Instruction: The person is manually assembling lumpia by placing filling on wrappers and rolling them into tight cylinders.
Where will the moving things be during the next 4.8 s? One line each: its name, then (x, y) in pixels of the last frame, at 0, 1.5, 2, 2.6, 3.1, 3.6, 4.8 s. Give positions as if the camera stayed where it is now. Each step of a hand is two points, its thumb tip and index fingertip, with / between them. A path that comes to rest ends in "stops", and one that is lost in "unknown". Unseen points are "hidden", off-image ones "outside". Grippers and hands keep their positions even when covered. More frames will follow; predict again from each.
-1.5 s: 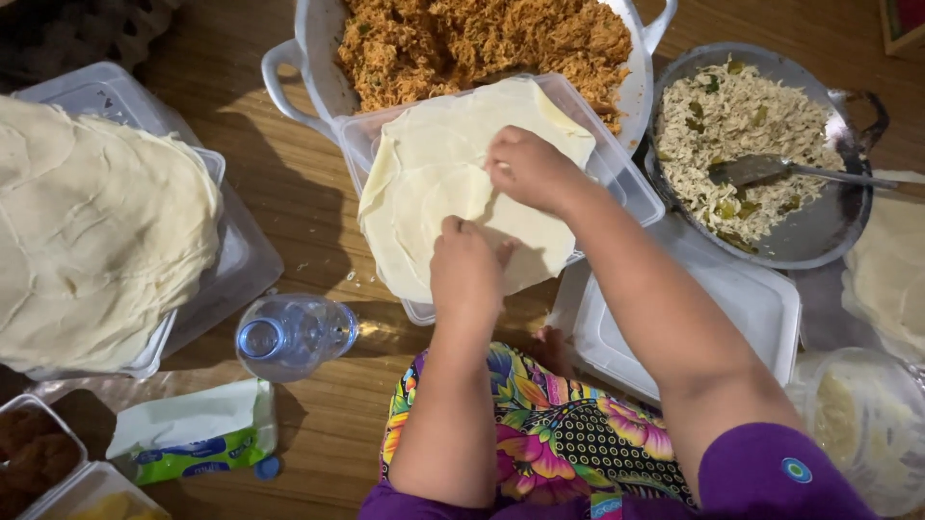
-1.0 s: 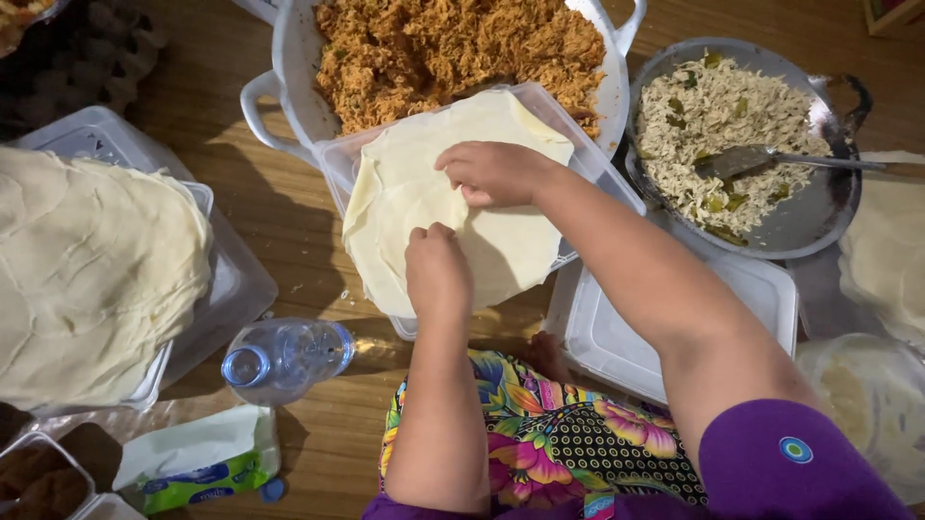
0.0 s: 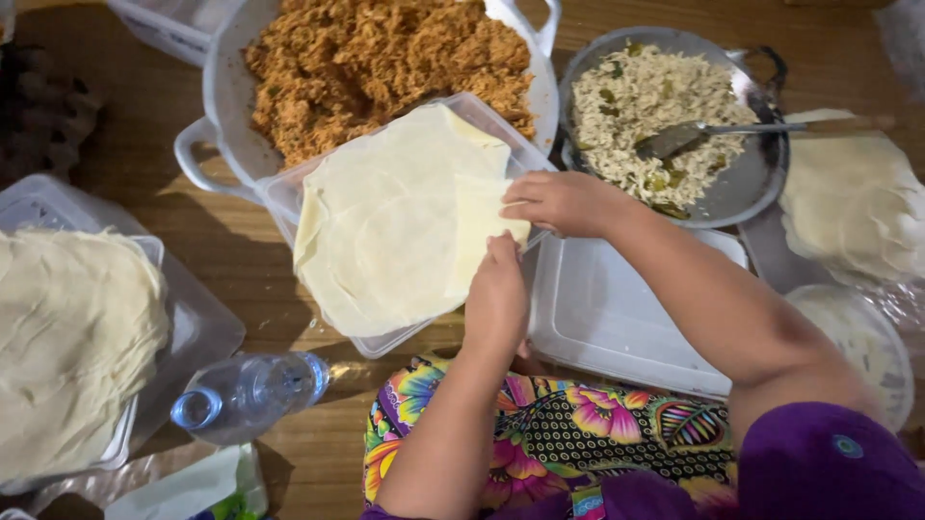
thin round lumpia wrapper: (486, 222) (671, 421) (658, 432) (657, 351) (618, 311) (608, 310) (608, 310)
left hand: (507, 256)/(518, 256) (716, 414)/(711, 415) (700, 417)/(692, 415) (732, 350)/(724, 343) (636, 395)/(629, 371) (594, 300)/(587, 276) (589, 276)/(585, 261)
right hand: (529, 219)/(507, 213) (842, 451)/(828, 451) (846, 466)/(839, 473) (781, 355)/(794, 373) (668, 384)/(668, 368) (708, 243)/(707, 239) (631, 157)/(635, 146)

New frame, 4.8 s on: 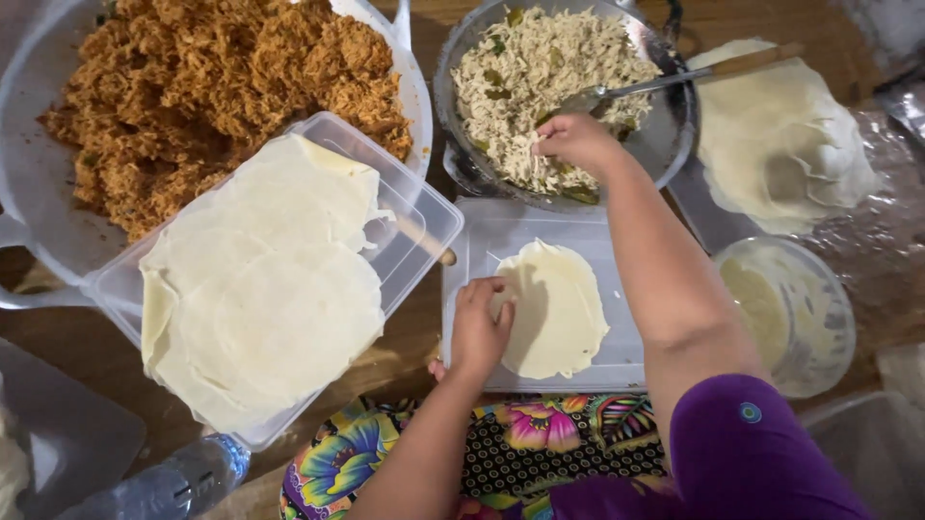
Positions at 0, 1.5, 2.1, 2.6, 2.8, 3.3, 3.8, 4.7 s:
small metal spoon: (753, 355) (753, 355) (753, 355) (753, 355) (753, 355) (740, 318) (737, 326) (645, 321)
pinch of shredded chicken filling: (541, 146) (547, 333) (544, 334) (549, 337) (546, 339) (536, 330) stops
left hand: (513, 306)/(506, 290) (545, 345)/(538, 340) (538, 338)/(533, 334) (550, 361)/(552, 354) (543, 358)/(536, 332) (573, 361)/(563, 332) (536, 328)/(532, 318) (520, 324)/(516, 311)
right hand: (536, 152)/(540, 135) (586, 351)/(584, 352) (586, 356)/(583, 353) (625, 279)/(638, 287) (629, 251)/(644, 253) (789, 331)/(789, 338) (810, 352)/(801, 353) (732, 385)/(726, 375)

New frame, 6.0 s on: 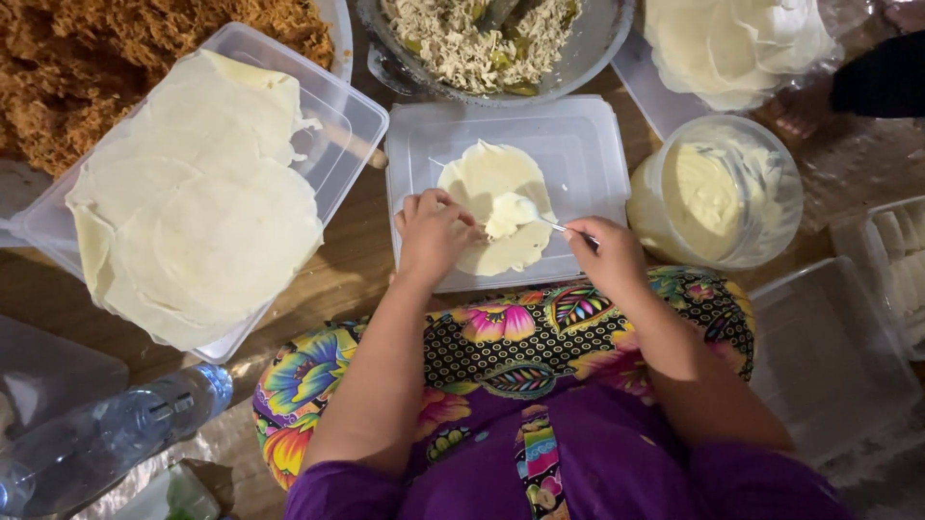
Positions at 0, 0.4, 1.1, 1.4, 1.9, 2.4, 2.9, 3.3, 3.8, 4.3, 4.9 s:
thin round lumpia wrapper: (494, 207) (494, 207) (494, 207) (494, 207) (494, 207) (494, 207) (494, 207) (483, 203) (484, 196) stops
small metal spoon: (546, 221) (547, 220) (541, 227) (545, 226) (550, 217) (600, 191) (713, 241) stops
left hand: (477, 233)/(468, 229) (474, 232)/(470, 231) (465, 227)/(463, 225) (468, 227)/(464, 226) (472, 247)/(462, 235) (478, 275)/(466, 259) (478, 264)/(471, 260) (475, 261)/(467, 259) (461, 216)/(456, 211) (457, 217)/(465, 216) (440, 250)/(436, 246)
right hand: (570, 238)/(565, 229) (576, 240)/(570, 232) (570, 242)/(569, 240) (576, 238)/(573, 241) (580, 236)/(576, 232) (637, 221)/(627, 216) (733, 233)/(770, 257) (532, 269)/(529, 256) (520, 202)/(523, 200) (489, 238)/(483, 210) (485, 246)/(470, 235)

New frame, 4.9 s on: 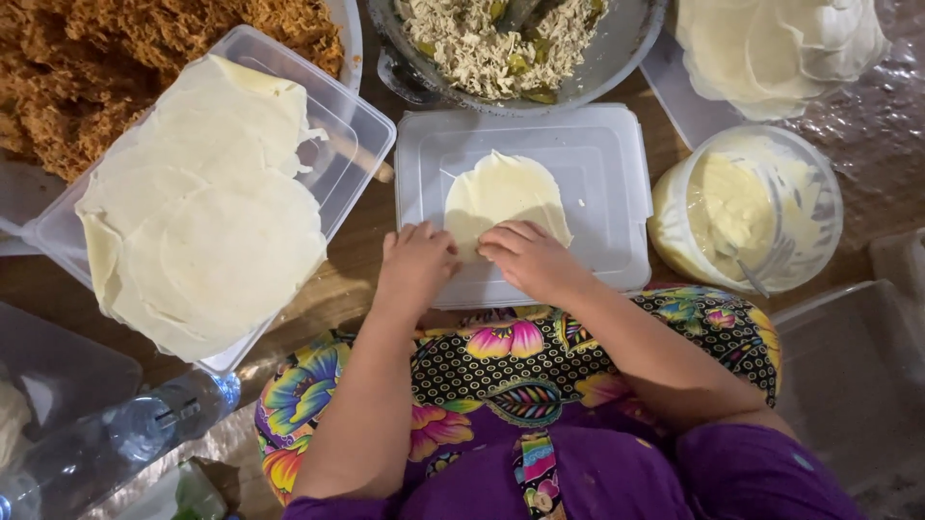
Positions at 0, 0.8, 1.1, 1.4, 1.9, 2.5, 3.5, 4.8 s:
thin round lumpia wrapper: (504, 205) (512, 201) (503, 198) (501, 194) (499, 203) (502, 199) (500, 189) (495, 173)
left hand: (454, 263)/(450, 259) (497, 259)/(504, 249) (499, 261)/(503, 250) (494, 263)/(502, 244) (513, 255)/(510, 223) (508, 252)/(500, 218) (495, 219)/(484, 216) (483, 193)/(484, 172)
right hand: (500, 262)/(485, 250) (560, 240)/(557, 234) (525, 248)/(521, 244) (526, 251)/(518, 236) (525, 181)/(513, 170) (522, 173)/(521, 173) (527, 220)/(526, 212) (517, 196)/(505, 172)

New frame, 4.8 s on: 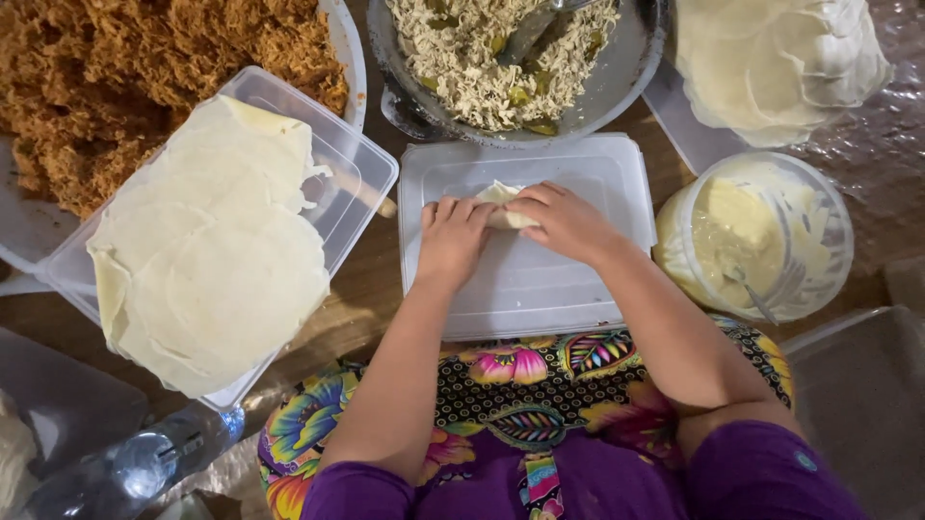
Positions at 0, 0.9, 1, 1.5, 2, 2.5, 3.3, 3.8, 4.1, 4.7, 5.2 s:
thin round lumpia wrapper: (503, 208) (505, 224) (506, 224) (519, 249) (552, 284) (630, 308) (769, 397) (751, 389) hidden hidden hidden
left hand: (491, 230)/(491, 209) (482, 226)/(484, 218) (480, 232)/(488, 222) (507, 248)/(521, 227) (481, 245)/(561, 246) (549, 305)/(637, 285) (424, 296)/(451, 273) (489, 313)/(511, 290) (466, 287)/(462, 260) (180, 253)/(83, 266) (153, 286)/(79, 283)
right hand: (525, 232)/(512, 208) (525, 219)/(526, 215) (532, 221)/(525, 220) (523, 229)/(527, 204) (548, 353)/(573, 245) (622, 342)/(654, 283) (769, 408)/(774, 398) (754, 400)/(754, 389) (768, 398)/(771, 374) (268, 217)/(248, 176) (113, 277)/(86, 268)

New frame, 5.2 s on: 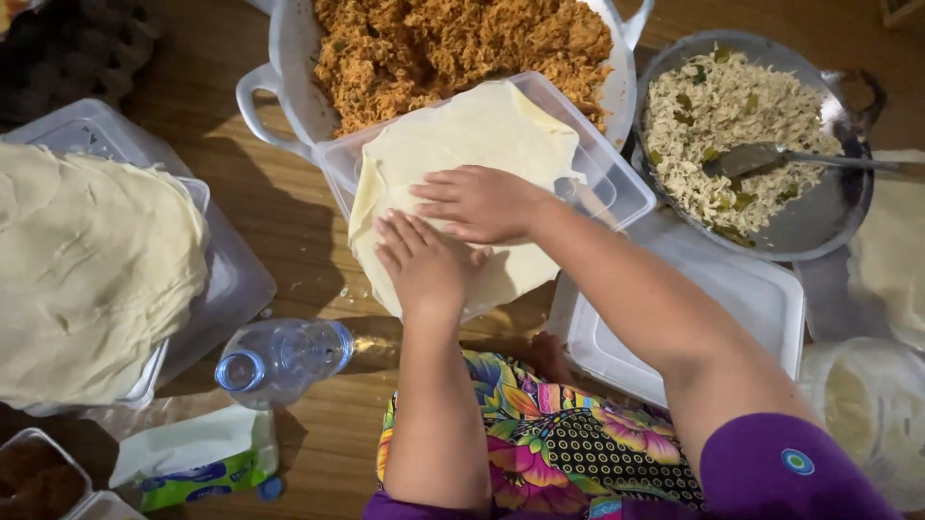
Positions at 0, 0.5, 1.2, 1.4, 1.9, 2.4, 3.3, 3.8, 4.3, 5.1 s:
thin round lumpia wrapper: (460, 234) (460, 234) (463, 228) (461, 222) (462, 210) (462, 203) (545, 251) (639, 403) (690, 289) (648, 318)
left hand: (472, 249)/(413, 215) (482, 256)/(427, 234) (480, 265)/(435, 243) (487, 264)/(447, 251) (476, 267)/(444, 238) (442, 245)/(447, 241) (560, 316)/(559, 311) (747, 444)/(721, 422) (785, 355)/(760, 354) (702, 432)/(698, 393)
right hand: (444, 225)/(422, 206) (445, 214)/(440, 195) (449, 211)/(455, 201) (467, 219)/(457, 201) (485, 222)/(475, 208) (498, 212)/(487, 200) (607, 296)/(591, 268) (799, 439)/(839, 466) (845, 378)/(834, 369) (789, 412)/(775, 393)

